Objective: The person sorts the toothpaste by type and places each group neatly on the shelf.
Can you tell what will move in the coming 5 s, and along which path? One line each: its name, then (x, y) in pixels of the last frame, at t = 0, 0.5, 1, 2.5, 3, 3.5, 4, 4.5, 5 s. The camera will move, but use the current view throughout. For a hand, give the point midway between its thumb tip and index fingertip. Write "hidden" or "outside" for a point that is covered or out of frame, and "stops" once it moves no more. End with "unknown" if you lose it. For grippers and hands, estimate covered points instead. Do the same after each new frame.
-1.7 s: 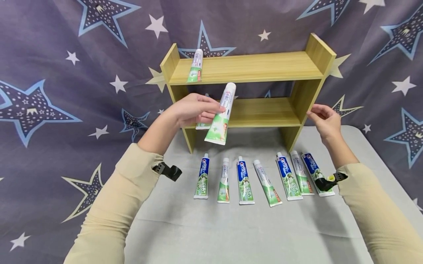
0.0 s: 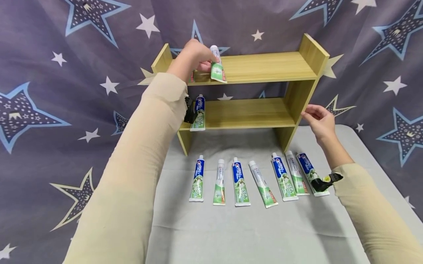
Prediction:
left hand: (206, 56) (203, 59) (201, 58) (193, 119) (187, 155) (189, 167) (193, 174) stops

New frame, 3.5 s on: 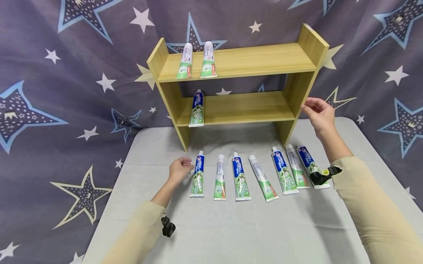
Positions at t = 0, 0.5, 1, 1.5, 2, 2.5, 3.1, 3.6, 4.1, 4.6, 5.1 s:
blue and green toothpaste tube: (198, 175) (198, 175) (198, 175) (200, 174) (202, 175) (203, 175) (208, 172) (213, 168) (217, 163) (220, 158) (224, 150)
left hand: (189, 163) (193, 170) (193, 171) (195, 169) (198, 171) (198, 172) (205, 168) (210, 165) (213, 160) (215, 154) (220, 146)

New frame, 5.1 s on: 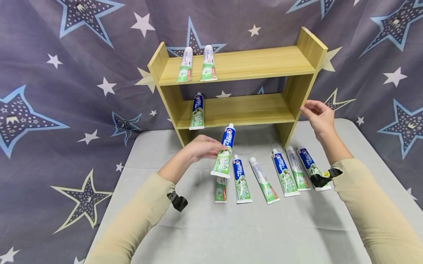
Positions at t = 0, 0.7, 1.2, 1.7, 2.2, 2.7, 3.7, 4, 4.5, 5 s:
blue and green toothpaste tube: (225, 152) (218, 122) (218, 112) (216, 110) (214, 109) stops
white and green toothpaste tube: (221, 187) (221, 187) (221, 187) (221, 187) (221, 187) (221, 187) (221, 187) (221, 187) (218, 178) (222, 182)
left hand: (220, 148) (214, 119) (210, 109) (209, 106) (208, 110) (210, 125) (214, 170) (215, 174) (219, 175) (220, 177)

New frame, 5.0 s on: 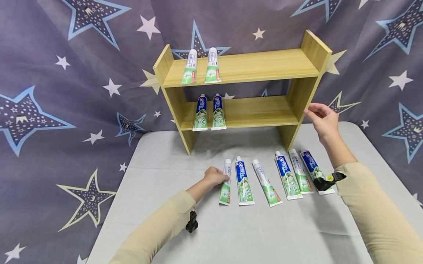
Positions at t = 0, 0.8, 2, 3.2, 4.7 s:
white and green toothpaste tube: (226, 183) (231, 181) (238, 163) (247, 122) (234, 67)
left hand: (222, 178) (227, 176) (235, 157) (242, 115) (225, 57)

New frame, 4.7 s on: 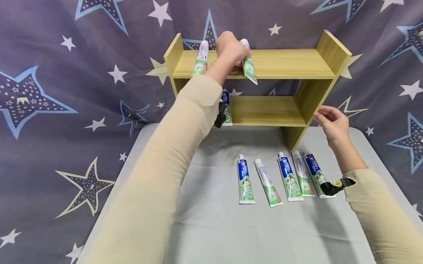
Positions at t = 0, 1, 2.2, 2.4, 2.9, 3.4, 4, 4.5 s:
left hand: (240, 51) (238, 54) (180, 115) (176, 113) (176, 103) stops
right hand: (310, 112) (309, 113) (299, 135) (292, 142) (270, 155) (255, 162) (244, 172) (240, 173)

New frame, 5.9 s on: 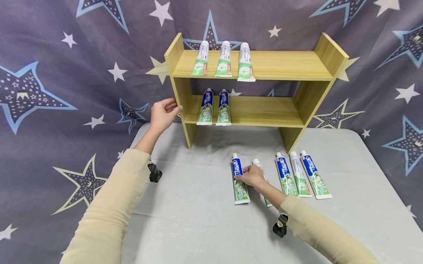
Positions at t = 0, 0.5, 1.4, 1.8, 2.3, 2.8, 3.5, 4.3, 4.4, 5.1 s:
blue and green toothpaste tube: (239, 180) (242, 174) (256, 144) (255, 126) (248, 112) (245, 108) stops
right hand: (235, 175) (237, 168) (250, 138) (250, 121) (244, 109) (243, 104) (242, 106) (255, 120) (257, 124) (258, 170)

